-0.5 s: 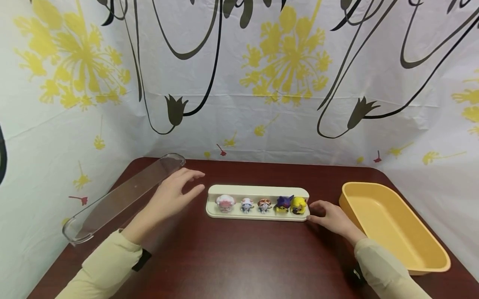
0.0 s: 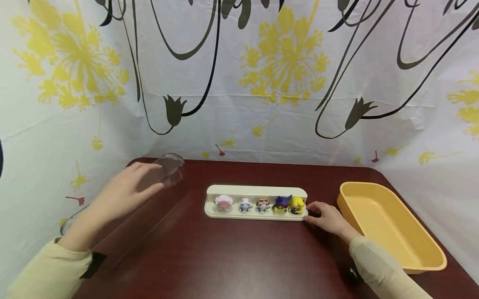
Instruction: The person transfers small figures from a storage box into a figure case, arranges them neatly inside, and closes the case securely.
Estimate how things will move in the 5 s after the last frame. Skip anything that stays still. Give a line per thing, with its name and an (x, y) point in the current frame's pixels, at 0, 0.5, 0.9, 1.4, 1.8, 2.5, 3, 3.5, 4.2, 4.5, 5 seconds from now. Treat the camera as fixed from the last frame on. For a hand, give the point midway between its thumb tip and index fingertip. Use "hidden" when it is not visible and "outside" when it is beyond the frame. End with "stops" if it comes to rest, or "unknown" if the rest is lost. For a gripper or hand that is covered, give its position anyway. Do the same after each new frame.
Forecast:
clear plastic case cover: (133, 202) (133, 202) (131, 203) (132, 202) (132, 202) (143, 194) (156, 169) (200, 151) (256, 153) (260, 161) (264, 170)
left hand: (167, 177) (128, 192) (130, 206) (131, 207) (132, 206) (136, 197) (139, 172) (179, 151) (240, 150) (246, 155) (250, 162)

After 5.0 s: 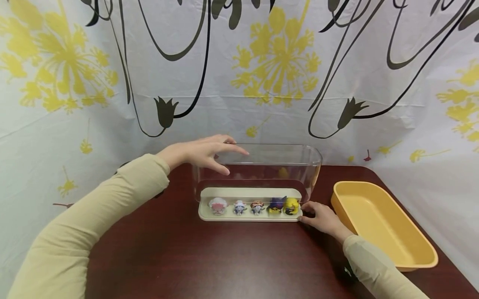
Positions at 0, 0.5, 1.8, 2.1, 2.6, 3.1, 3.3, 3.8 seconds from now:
clear plastic case cover: (257, 172) (257, 176) (257, 182) (256, 187) (255, 188) (255, 191) (254, 191) hidden
left hand: (244, 164) (244, 168) (245, 176) (245, 180) (245, 183) (244, 186) (243, 188) unknown

